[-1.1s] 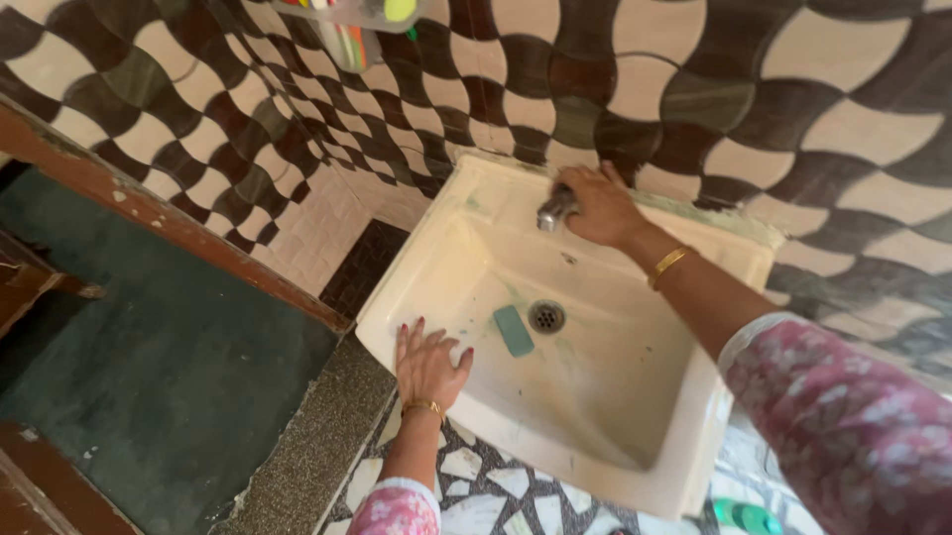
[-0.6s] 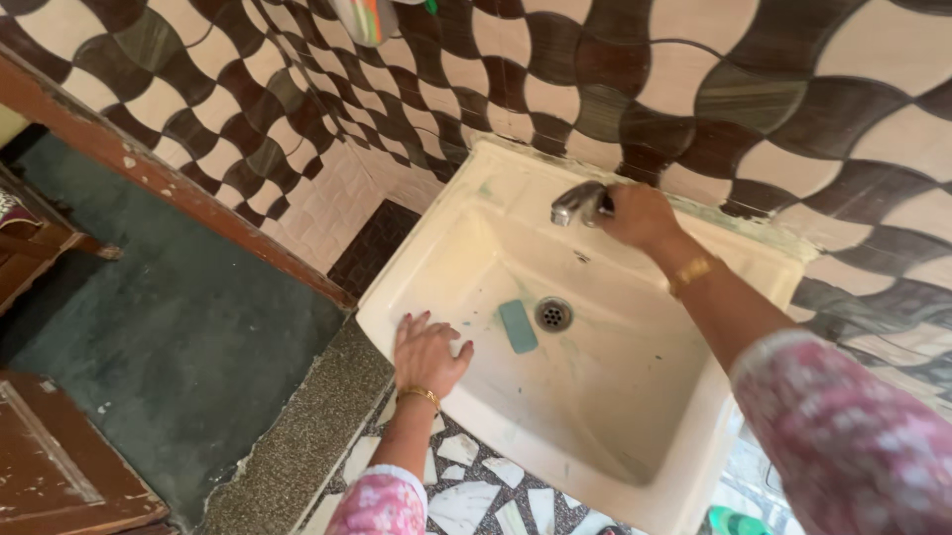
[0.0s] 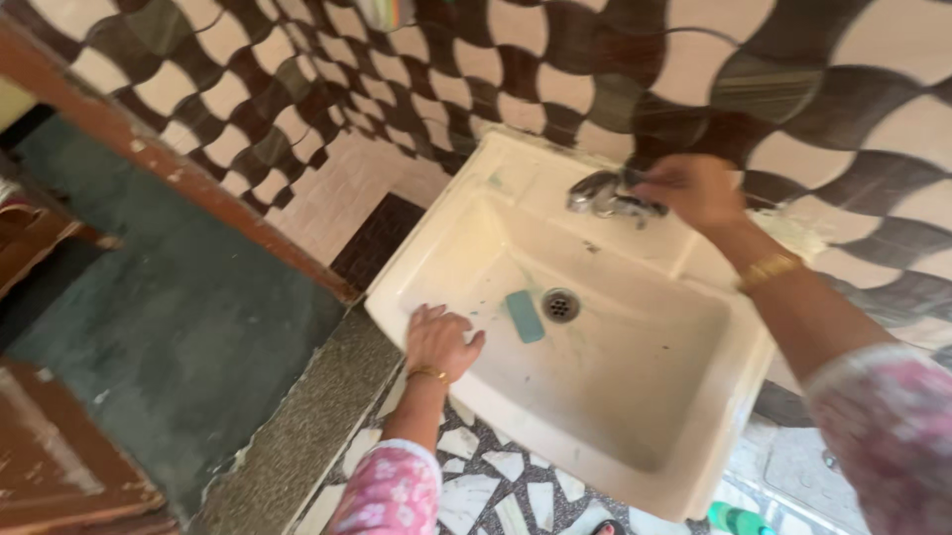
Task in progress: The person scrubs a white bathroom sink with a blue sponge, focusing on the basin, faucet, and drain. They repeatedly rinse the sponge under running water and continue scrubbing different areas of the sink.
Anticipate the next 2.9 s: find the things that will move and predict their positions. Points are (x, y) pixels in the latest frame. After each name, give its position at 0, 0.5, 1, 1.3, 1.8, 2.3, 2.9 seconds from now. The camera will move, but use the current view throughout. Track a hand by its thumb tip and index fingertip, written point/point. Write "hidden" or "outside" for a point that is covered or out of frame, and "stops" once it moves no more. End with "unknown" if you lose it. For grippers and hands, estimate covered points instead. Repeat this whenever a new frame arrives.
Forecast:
dark scrub pad: (632, 180) (688, 123) (676, 252) (671, 312) (579, 407) (402, 319) (520, 420)
left hand: (481, 332)/(466, 328) (479, 329)/(463, 332) (486, 328)/(469, 335) (489, 327)/(471, 338) (472, 353)/(461, 360) (388, 307)/(383, 316) (470, 407)/(461, 411)
right hand: (634, 197)/(642, 186) (674, 159)/(688, 143) (633, 250)/(661, 207) (695, 324)/(672, 316) (589, 418)/(596, 403) (401, 337)/(412, 340) (513, 432)/(525, 419)

